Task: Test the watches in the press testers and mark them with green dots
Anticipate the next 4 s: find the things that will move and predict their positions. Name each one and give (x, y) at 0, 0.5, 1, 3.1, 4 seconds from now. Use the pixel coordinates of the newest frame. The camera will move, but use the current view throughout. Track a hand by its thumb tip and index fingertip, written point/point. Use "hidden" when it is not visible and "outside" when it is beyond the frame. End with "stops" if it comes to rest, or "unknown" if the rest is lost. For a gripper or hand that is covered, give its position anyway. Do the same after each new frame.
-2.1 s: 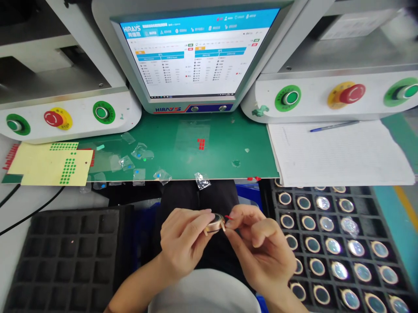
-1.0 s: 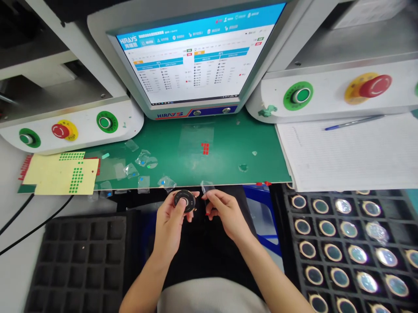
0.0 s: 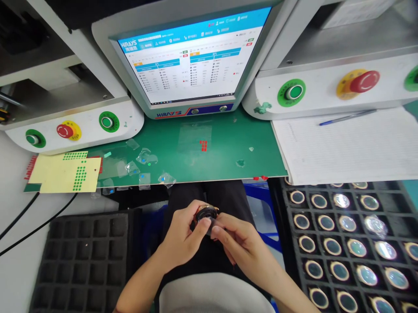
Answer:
rose-gold smartwatch: (206, 217) (207, 213) (288, 216) hidden hidden
clear protective film: (209, 223) (209, 217) (294, 218) hidden hidden
empty black foam tray: (84, 261) (84, 261) hidden (77, 298) outside
small red sticker: hidden hidden (290, 220) hidden (208, 232)
left hand: (212, 217)/(215, 217) (206, 210)/(216, 207) (244, 213)/(241, 198) (126, 291)/(120, 292) (119, 309)/(121, 300)
right hand: (211, 225)/(214, 243) (209, 219)/(215, 225) (291, 215)/(289, 220) unknown

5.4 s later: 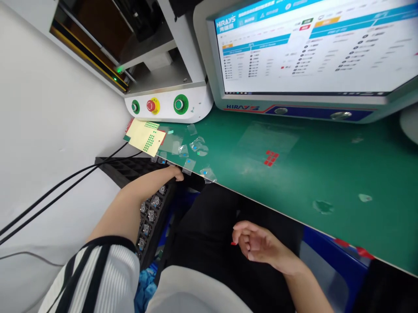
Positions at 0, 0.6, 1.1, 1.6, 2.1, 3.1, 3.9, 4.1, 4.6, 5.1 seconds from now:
rose-gold smartwatch: hidden hidden hidden hidden hidden hidden (154, 200) (177, 196) (237, 210) (229, 272)
clear protective film with blue tab: hidden hidden hidden hidden hidden hidden (154, 198) (177, 194) (239, 207) (235, 284)
small red sticker: (234, 243) (230, 242) (231, 242) (230, 241) (228, 239) (225, 237) (221, 233) (223, 232) (254, 268) (263, 267)
right hand: (250, 259)/(234, 231) (244, 255)/(232, 230) (246, 255)/(233, 230) (244, 253)/(230, 228) (241, 250)/(229, 226) (234, 249)/(227, 225) (230, 246)/(223, 221) (233, 247)/(225, 220) (266, 304)/(264, 276) (252, 295)/(240, 300)

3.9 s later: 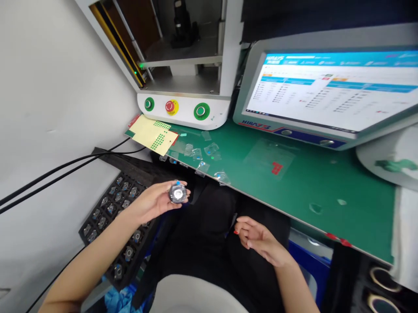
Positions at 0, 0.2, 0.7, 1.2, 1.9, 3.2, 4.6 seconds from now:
rose-gold smartwatch: (178, 193) (205, 191) (288, 198) (299, 248) (295, 251) (304, 260) (293, 251)
clear protective film with blue tab: (178, 191) (205, 189) (290, 195) (307, 257) (295, 259) (314, 269) (303, 260)
small red sticker: (236, 232) (238, 231) (297, 252) (337, 236) (320, 245) (340, 260) (321, 255)
left hand: (176, 184)/(184, 184) (207, 183)/(212, 186) (302, 202)/(294, 191) (289, 247)/(307, 241) (294, 267)/(312, 245) (295, 276)/(320, 255) (293, 259)/(307, 249)
right hand: (247, 244)/(236, 221) (251, 244)/(238, 220) (315, 281)/(308, 258) (327, 263)/(327, 265) (313, 272)/(298, 268) (322, 283)/(301, 277) (314, 280)/(293, 271)

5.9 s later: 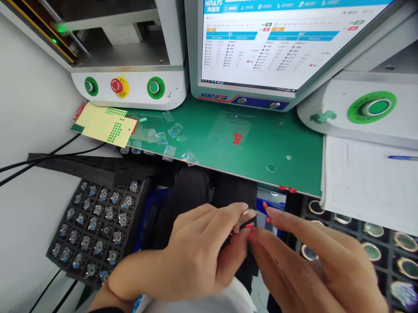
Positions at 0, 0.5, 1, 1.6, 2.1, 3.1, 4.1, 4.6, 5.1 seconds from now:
rose-gold smartwatch: (244, 221) (241, 221) (218, 205) (228, 214) (228, 216) (226, 218) (215, 215) (179, 197) (198, 180)
clear protective film with blue tab: (248, 227) (245, 227) (226, 211) (236, 221) (237, 225) (241, 223) (219, 223) (213, 178) (206, 162)
small red sticker: (265, 205) (255, 209) (268, 224) (259, 205) (246, 211) (264, 190) (229, 195) hidden hidden
left hand: (242, 232)/(257, 212) (237, 229)/(248, 212) (220, 209)/(227, 198) (228, 218)/(240, 206) (232, 220)/(238, 218) (235, 232)/(238, 222) (224, 228)/(223, 214) (182, 193)/(188, 194) (198, 173)/(205, 174)
right hand: (260, 238)/(248, 230) (253, 229)/(243, 231) (262, 235)/(253, 249) (248, 228)/(240, 226) (245, 227)/(231, 229) (254, 223)/(250, 228) (229, 219)/(223, 220) (215, 169)/(218, 173) (210, 157)/(207, 153)

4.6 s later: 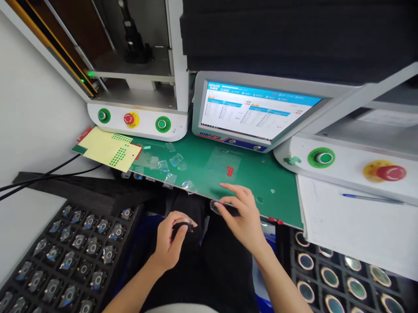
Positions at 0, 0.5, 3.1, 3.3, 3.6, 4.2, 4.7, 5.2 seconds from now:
rose-gold smartwatch: (184, 226) (200, 208) (202, 167) (202, 167) (202, 167) (202, 167) (202, 167) (202, 159)
clear protective film with blue tab: (214, 207) (206, 190) stops
clear protective film with blue tab: hidden hidden (124, 219) (134, 230) (185, 234) (243, 198) (238, 198) (235, 202)
small red sticker: hidden hidden hidden (192, 245) hidden hidden hidden (223, 251)
left hand: (189, 222)/(193, 222) (202, 202)/(206, 202) (123, 218)/(122, 217) (126, 229)/(127, 232) (179, 227)/(178, 232) (240, 198)/(245, 198) (229, 205)/(239, 197) (202, 164)/(205, 154)
right hand: (218, 199)/(221, 203) (211, 186)/(208, 183) unknown

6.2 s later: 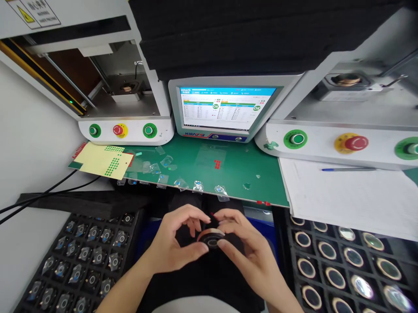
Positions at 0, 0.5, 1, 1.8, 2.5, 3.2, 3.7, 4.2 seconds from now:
rose-gold smartwatch: (211, 238) (215, 255) (201, 242) (206, 251) (210, 252) (202, 229) (201, 236) (212, 248)
small red sticker: (213, 217) (204, 217) (236, 213) (216, 230) (218, 230) (215, 207) (218, 214) (201, 218)
left hand: (209, 245)/(210, 222) (221, 256)/(212, 267) (198, 253)/(208, 231) (212, 280)/(210, 231) (215, 277)/(215, 228) (195, 226)/(212, 214) (203, 224)/(208, 237) (214, 251)/(225, 251)
right hand: (219, 237)/(214, 237) (214, 251)/(206, 250) (237, 237)/(237, 231) (216, 255)/(231, 245) (215, 253)/(231, 243) (235, 231)/(228, 213) (228, 235)/(231, 225) (217, 240)/(220, 229)

